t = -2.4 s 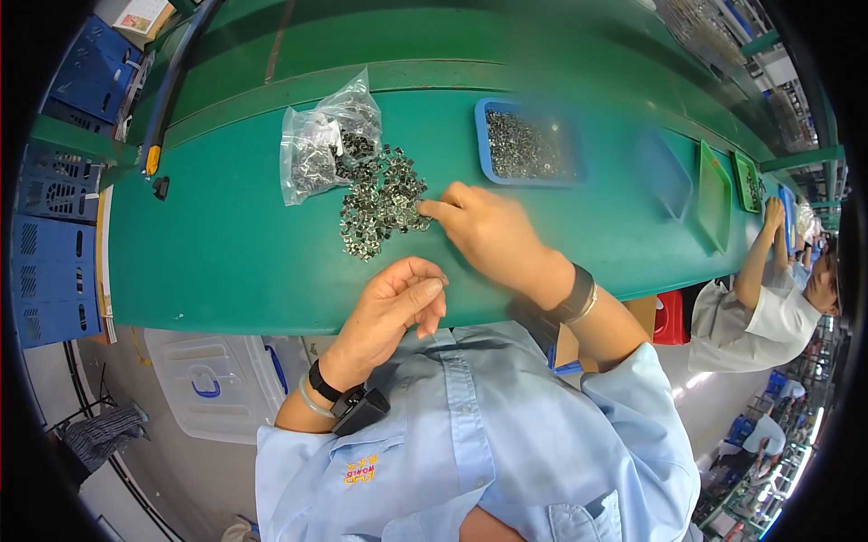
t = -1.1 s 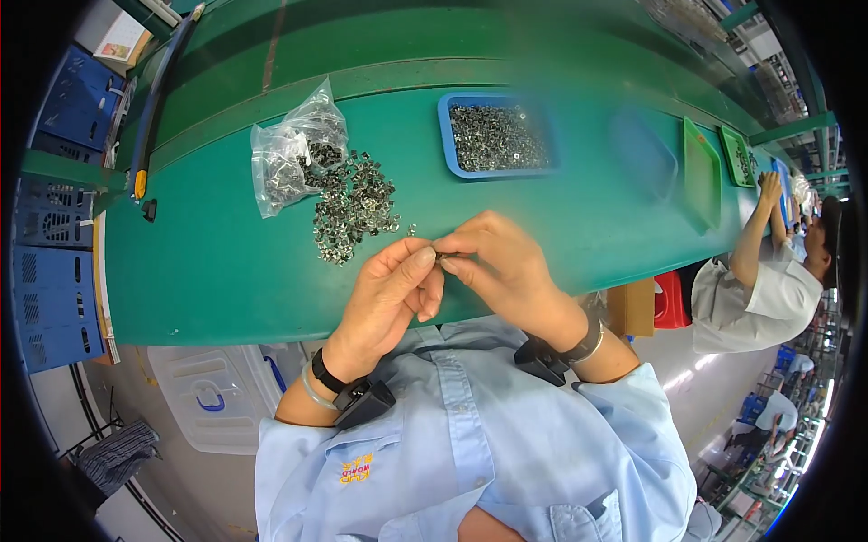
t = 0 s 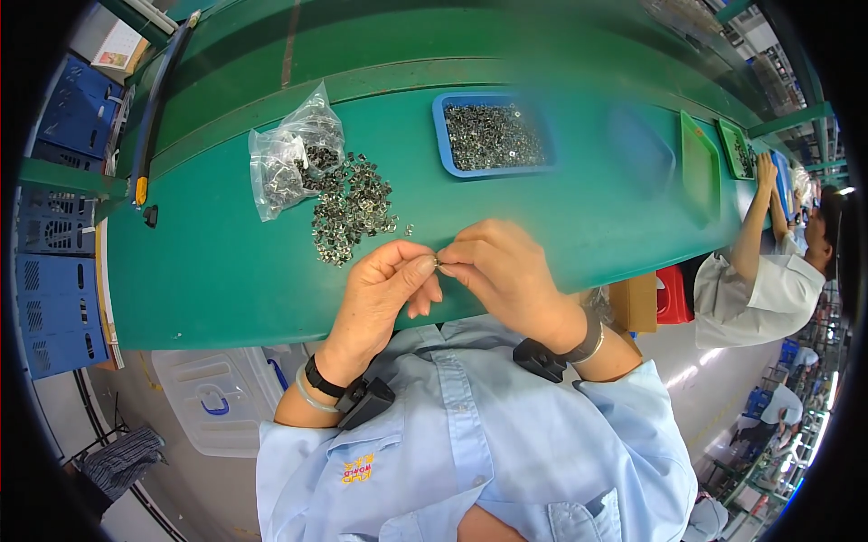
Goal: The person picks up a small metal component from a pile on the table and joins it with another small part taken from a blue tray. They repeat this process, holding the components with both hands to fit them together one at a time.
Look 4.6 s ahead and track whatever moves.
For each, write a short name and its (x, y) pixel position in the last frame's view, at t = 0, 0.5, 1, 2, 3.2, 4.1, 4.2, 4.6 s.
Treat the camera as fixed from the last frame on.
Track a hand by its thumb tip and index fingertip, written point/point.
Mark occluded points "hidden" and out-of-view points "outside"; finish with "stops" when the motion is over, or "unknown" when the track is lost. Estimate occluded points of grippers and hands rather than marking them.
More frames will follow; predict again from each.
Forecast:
small metal component: (408, 229) (408, 229) (408, 229) (408, 229) (408, 229) (435, 244) stops
left hand: (424, 257)/(434, 263) (429, 260)/(434, 265) (433, 253)/(435, 261) (429, 256)/(434, 262) (387, 280)/(399, 283) (415, 238)/(434, 254) stops
right hand: (451, 270)/(450, 256) (452, 275)/(453, 263) (455, 267)/(456, 255) (448, 272)/(449, 264) (433, 227)/(425, 215) (445, 254)/(441, 236) stops

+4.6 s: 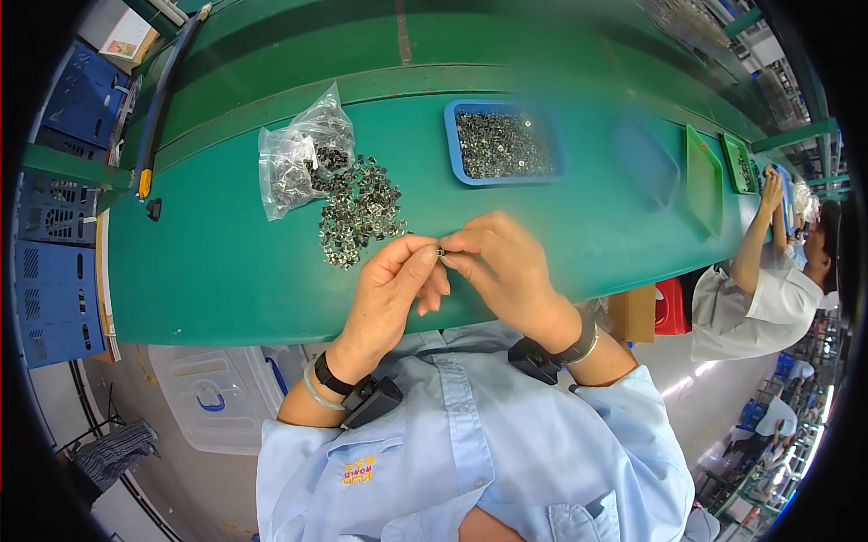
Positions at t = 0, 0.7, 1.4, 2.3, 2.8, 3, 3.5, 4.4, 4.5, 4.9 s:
left hand: (426, 248)/(443, 257) (431, 245)/(442, 250) (435, 249)/(453, 257) (433, 257)/(443, 263) (437, 251)/(446, 259) (437, 250)/(447, 260) (440, 245)/(451, 249) (391, 261)/(406, 250) stops
right hand: (449, 259)/(452, 243) (457, 258)/(461, 248) (462, 263)/(467, 249) (457, 270)/(460, 258) (458, 265)/(460, 253) (460, 265)/(462, 252) (462, 250)/(464, 243) (448, 193)/(431, 183) (444, 187)/(429, 177) (446, 188)/(436, 179)

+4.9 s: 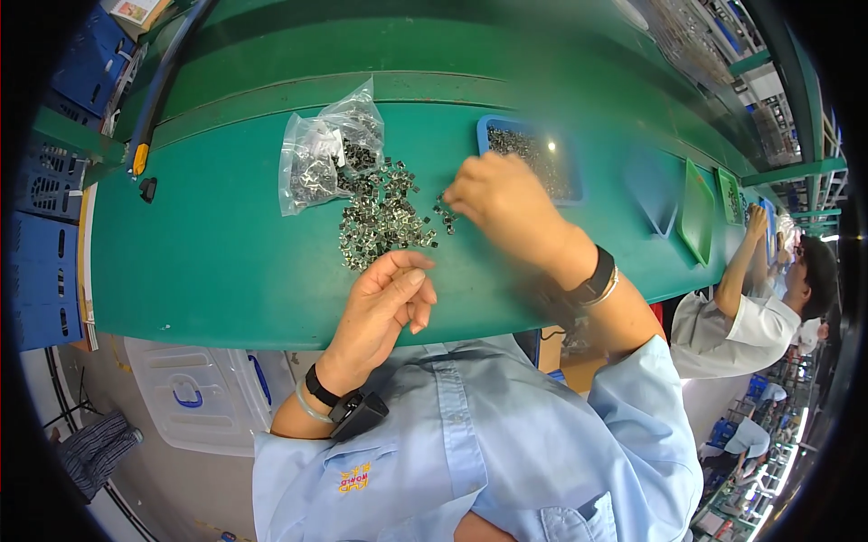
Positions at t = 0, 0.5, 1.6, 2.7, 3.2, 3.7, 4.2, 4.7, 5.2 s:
small metal component: hidden hidden (473, 269) (487, 281) (484, 279) (490, 270) hidden hidden hidden
small metal component: hidden hidden hidden hidden hidden hidden hidden (461, 243) (474, 263)
left hand: (417, 272)/(430, 264) (417, 273)/(430, 265) (463, 267)/(470, 269) (473, 273)/(477, 282) (477, 269)/(475, 277) (480, 264)/(487, 274) (442, 276)/(450, 278) (446, 257)/(456, 256) (459, 263)/(470, 258)
right hand: (471, 201)/(462, 190) (479, 180)/(476, 169) (484, 277)/(490, 268) (491, 288)/(497, 279) (484, 283)/(490, 277) (493, 279)/(498, 273) (482, 223)/(480, 208) (469, 248)/(468, 234) (481, 271)/(486, 254)

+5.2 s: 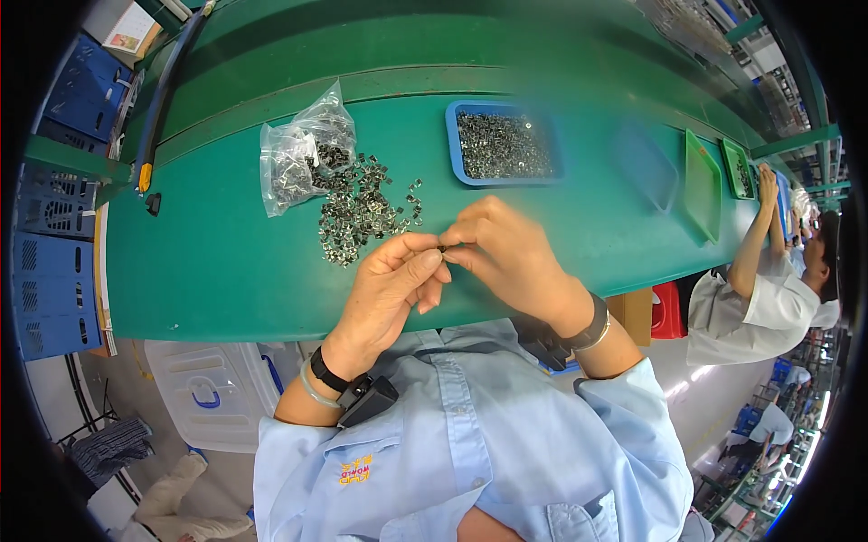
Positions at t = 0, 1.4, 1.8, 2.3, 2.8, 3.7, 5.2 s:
small metal component: (442, 249) (443, 251) (442, 258) (448, 256) (451, 258) (447, 269) (455, 267)
left hand: (427, 251)/(441, 245) (430, 247)/(444, 251) (429, 251)/(436, 258) (433, 246)/(445, 259) (438, 246)/(445, 255) (431, 258)/(436, 264) (439, 255)/(443, 268)
right hand: (451, 257)/(452, 239) (453, 257)/(455, 247) (448, 267)/(453, 252) (454, 262)/(462, 248) (454, 261)/(462, 249) (452, 274)/(455, 267) (457, 272)/(463, 261)

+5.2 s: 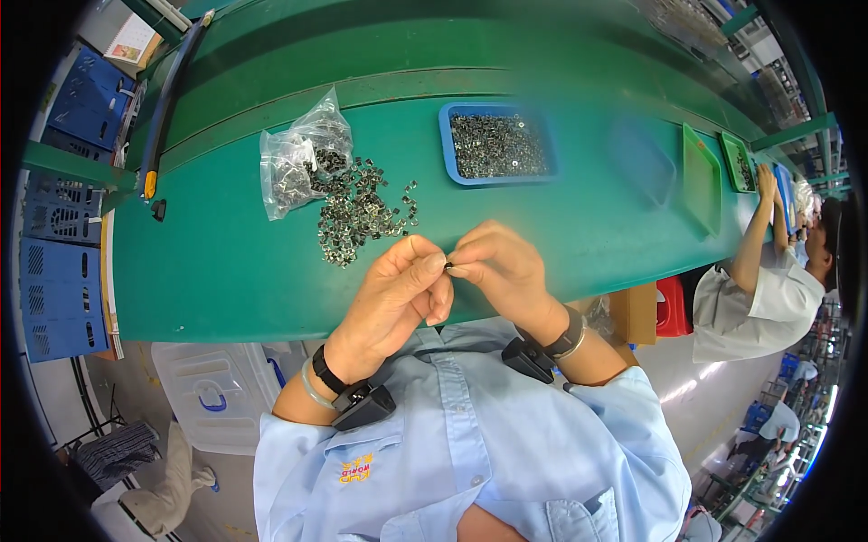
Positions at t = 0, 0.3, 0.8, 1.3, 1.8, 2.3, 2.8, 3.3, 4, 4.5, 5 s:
small metal component: hidden hidden hidden hidden hidden (436, 236) (441, 242) (439, 246) (445, 256) (446, 257) (451, 266)
left hand: (433, 252)/(437, 266) (435, 255)/(440, 269) (439, 251)/(441, 267) (425, 245)/(439, 251) (397, 255)/(409, 256) (422, 236)/(444, 235) (431, 243)/(444, 243) (430, 248)/(440, 250) (435, 255)/(449, 257) (435, 254)/(446, 257) (435, 257)/(443, 261)

